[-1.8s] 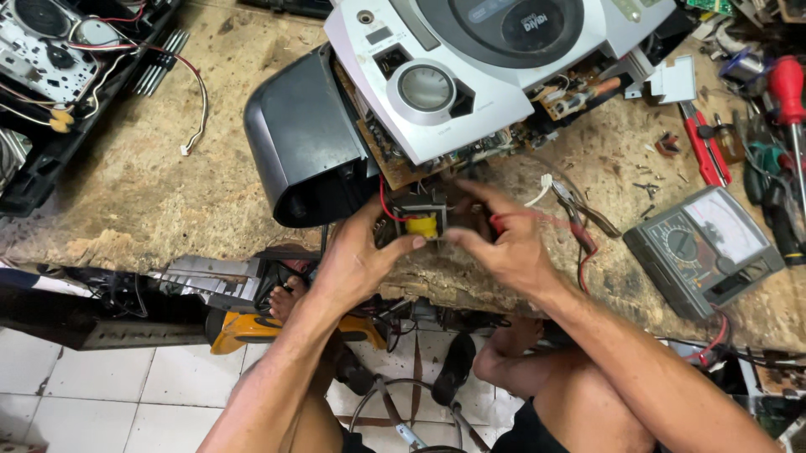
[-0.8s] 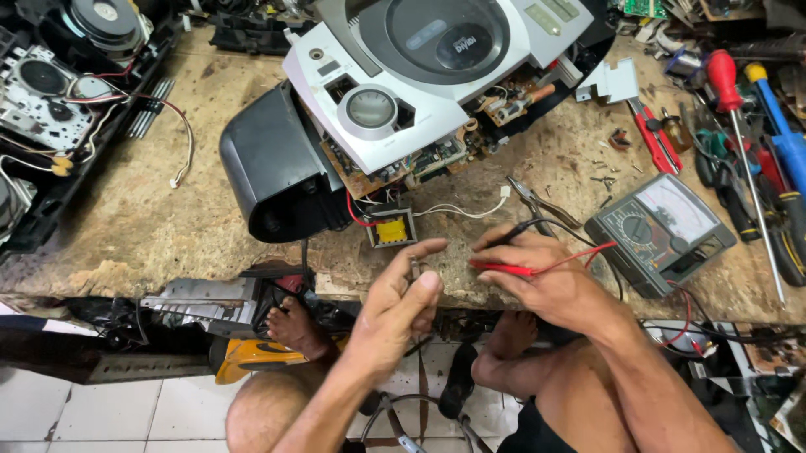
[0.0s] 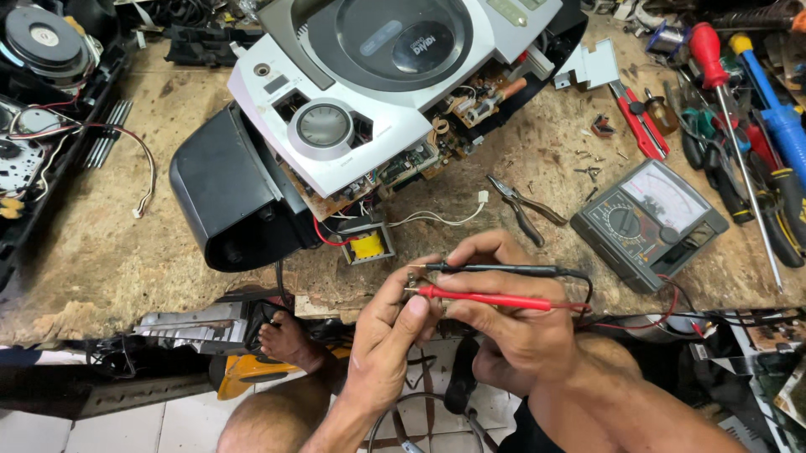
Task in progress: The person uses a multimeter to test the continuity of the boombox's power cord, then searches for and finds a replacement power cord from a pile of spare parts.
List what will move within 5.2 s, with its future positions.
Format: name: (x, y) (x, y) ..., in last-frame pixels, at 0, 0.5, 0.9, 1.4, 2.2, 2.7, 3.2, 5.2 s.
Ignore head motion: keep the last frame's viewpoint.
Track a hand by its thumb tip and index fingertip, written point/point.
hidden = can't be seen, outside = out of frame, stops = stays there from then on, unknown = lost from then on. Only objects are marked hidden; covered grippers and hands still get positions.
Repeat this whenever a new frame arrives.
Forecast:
red and black multimeter probes: (494, 289) (489, 296) (485, 303) (485, 303) (484, 293) (499, 275) (474, 294) hidden
black power cord with plug: (414, 283) (393, 298) (349, 309) (355, 304) (368, 294) (398, 279) (388, 294) hidden
left hand: (420, 299)/(434, 260) (391, 308)/(409, 276) (363, 308)/(374, 296) unknown
right hand: (459, 306)/(443, 276) (453, 313)/(447, 286) (451, 319)/(446, 291) (458, 317)/(446, 287) (456, 305)/(446, 282) (473, 289)/(457, 267) (442, 306)/(429, 287) (363, 247)/(360, 241)

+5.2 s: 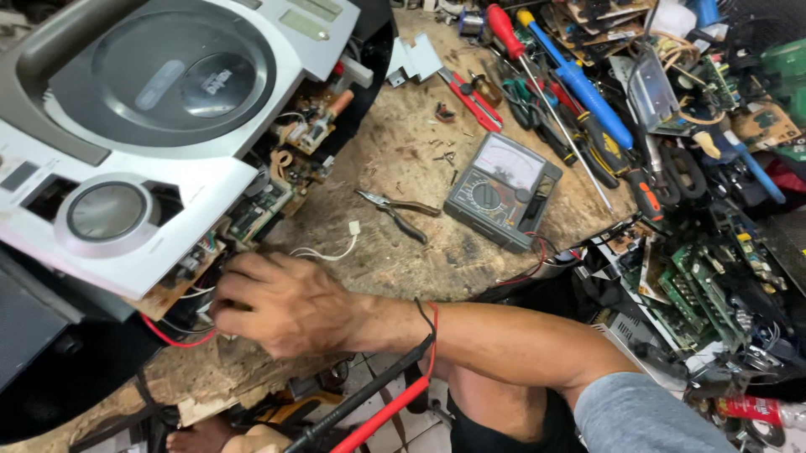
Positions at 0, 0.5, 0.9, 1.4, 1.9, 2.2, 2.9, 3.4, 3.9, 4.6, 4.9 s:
red and black multimeter probes: hidden hidden hidden (316, 393) (321, 395) (340, 388) (384, 332) (425, 306) (425, 328) (415, 353) (403, 352)
small transformer with yellow tape: hidden hidden hidden hidden (214, 331) (211, 332) (227, 319) stops
black power cord with plug: hidden hidden hidden (224, 436) (232, 439) (252, 424) (193, 387) (304, 418) (314, 409) (312, 402) (309, 392)
white wires with connector: (354, 229) (354, 229) (354, 229) (354, 229) (354, 229) (354, 229) (312, 301) (344, 282) (341, 296) (328, 252) (328, 252)
right hand: (224, 330)/(223, 320) (189, 316)/(214, 312) (188, 324)/(209, 322) (195, 310)/(206, 311) (199, 310)/(213, 314) (196, 331)/(200, 322) (350, 348)/(314, 312) (386, 315)/(356, 282) (385, 342)/(354, 307) (376, 374)/(344, 337) (358, 364)/(328, 336)

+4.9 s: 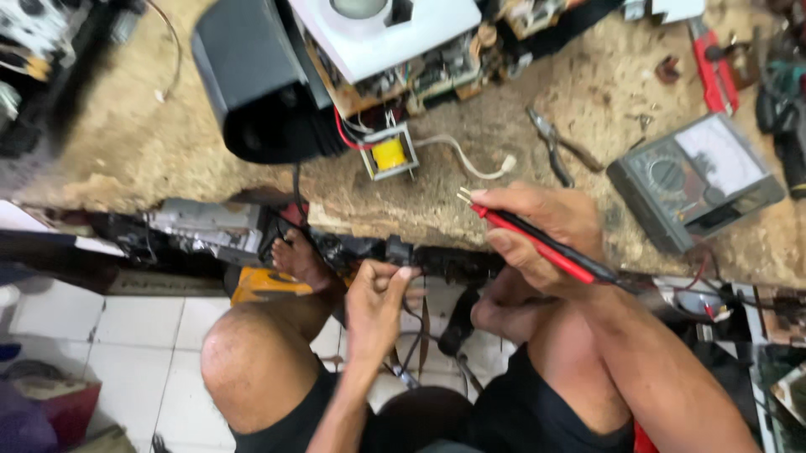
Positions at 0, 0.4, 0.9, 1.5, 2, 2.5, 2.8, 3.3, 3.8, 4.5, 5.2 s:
red and black multimeter probes: (539, 243) (518, 214) (593, 213) (460, 200) (420, 198) (414, 204) (417, 204) (636, 160) (621, 175) (572, 298) (536, 282)
small transformer with yellow tape: (389, 154) (389, 154) (389, 164) (390, 165) (378, 167) (378, 172) stops
left hand: (407, 270)/(402, 273) (383, 196)/(344, 149) (393, 193)/(377, 143) (381, 181)/(378, 147) (373, 176)/(367, 177) (365, 181)/(362, 176) (348, 173)/(344, 180) (356, 205)/(326, 190) (509, 176)/(527, 155) (651, 188)/(690, 187) (676, 192)/(655, 177)
right hand: (495, 230)/(478, 198) (471, 195)/(461, 184) (526, 170)/(509, 158) (420, 185)/(415, 148) (393, 183)/(391, 160) (392, 202)/(393, 166) (410, 210)/(392, 156) (606, 138)/(601, 110) (624, 170)/(582, 172) (575, 310)/(546, 298) (541, 298)/(534, 306)

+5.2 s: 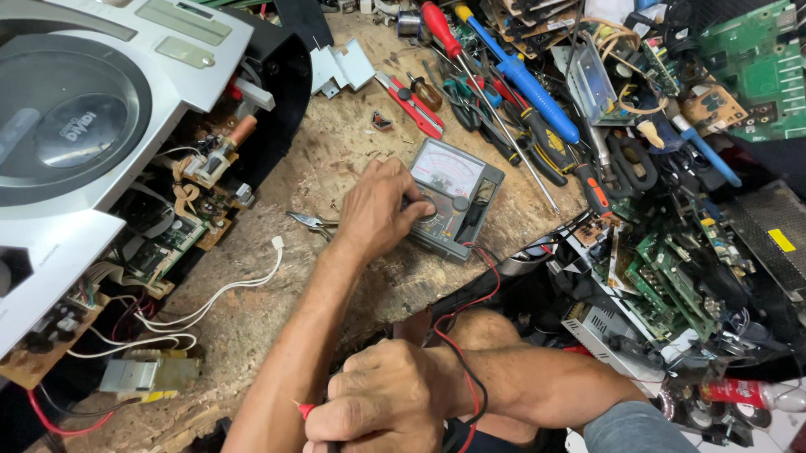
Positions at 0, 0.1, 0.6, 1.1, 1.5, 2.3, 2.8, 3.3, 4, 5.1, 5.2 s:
red and black multimeter probes: (315, 422) (313, 423) (315, 397) (336, 272) (337, 289) (317, 294) (312, 297) (312, 293) (303, 300) (305, 301) (313, 296)
white wires with connector: (277, 244) (277, 244) (277, 244) (277, 244) (198, 317) (284, 288) (285, 293) (280, 296) (280, 296) (266, 309) (271, 306)
left hand: (433, 209)/(411, 207) (431, 208)/(412, 207) (371, 226)/(377, 210) (282, 284)/(266, 238) (284, 306)/(289, 293) (277, 293)/(280, 270) (277, 293)/(277, 270) (273, 300)/(266, 267) (277, 304)/(268, 260) outside outside
right hand: (318, 444)/(330, 442) (324, 448)/(312, 446) (323, 423)/(275, 394) (319, 293)/(308, 283) (323, 310)/(315, 305) (295, 309)/(279, 304) (289, 310)/(276, 305) (288, 307)/(280, 303) (278, 315)/(279, 307) (284, 314)/(278, 310) (291, 313)/(282, 311)

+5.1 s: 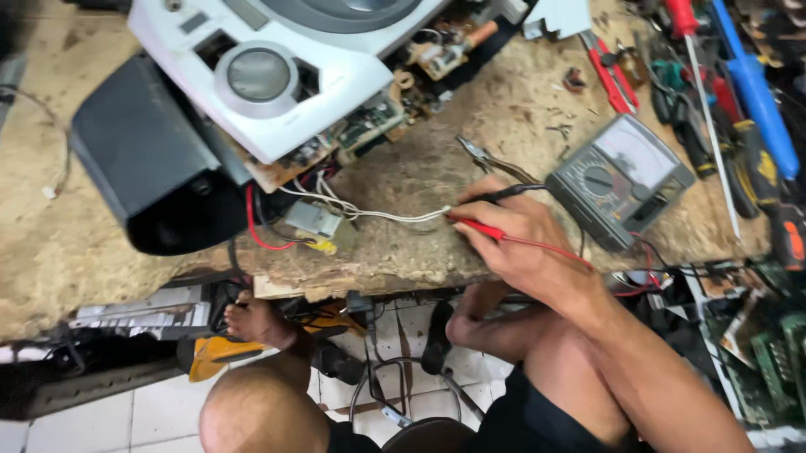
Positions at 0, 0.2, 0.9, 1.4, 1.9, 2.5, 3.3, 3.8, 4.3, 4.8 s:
red and black multimeter probes: (485, 219) (493, 217) (508, 218) (520, 222) (516, 224) (521, 224) (505, 218) (502, 215) stops
small transformer with yellow tape: (317, 226) (317, 226) (317, 226) (317, 226) (317, 226) (317, 226) (317, 226) (326, 225) (323, 234) (341, 232)
white wires with connector: (445, 211) (449, 210) (452, 215) (455, 212) (455, 212) (462, 209) (458, 213) (455, 213) (478, 207) (461, 211)
left hand: (436, 449)/(435, 452) (462, 385)/(452, 400) (438, 223)/(459, 174) (453, 218)/(455, 165) (451, 215)/(453, 161) (456, 214)/(458, 163) (398, 258)/(393, 247) (335, 235)/(315, 224) (308, 249)/(301, 237) (297, 242)/(305, 222)
right hand: (461, 222)/(455, 217) (466, 224)/(458, 219) (478, 226)/(470, 221) (487, 229)/(482, 223) (483, 227)/(475, 221) (487, 225)/(481, 219) (475, 225)/(464, 220) (473, 223)/(465, 219) (483, 218)/(479, 213) (477, 225)/(466, 221)

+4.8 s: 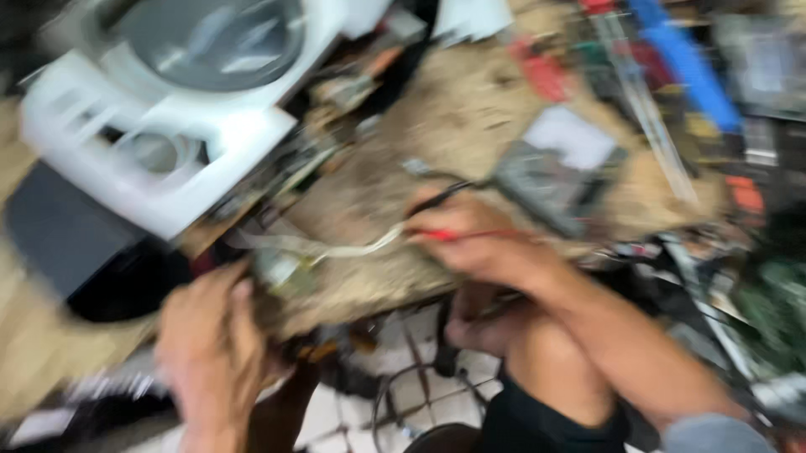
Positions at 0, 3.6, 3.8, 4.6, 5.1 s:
black power cord with plug: hidden hidden (336, 361) (348, 346) (341, 357)

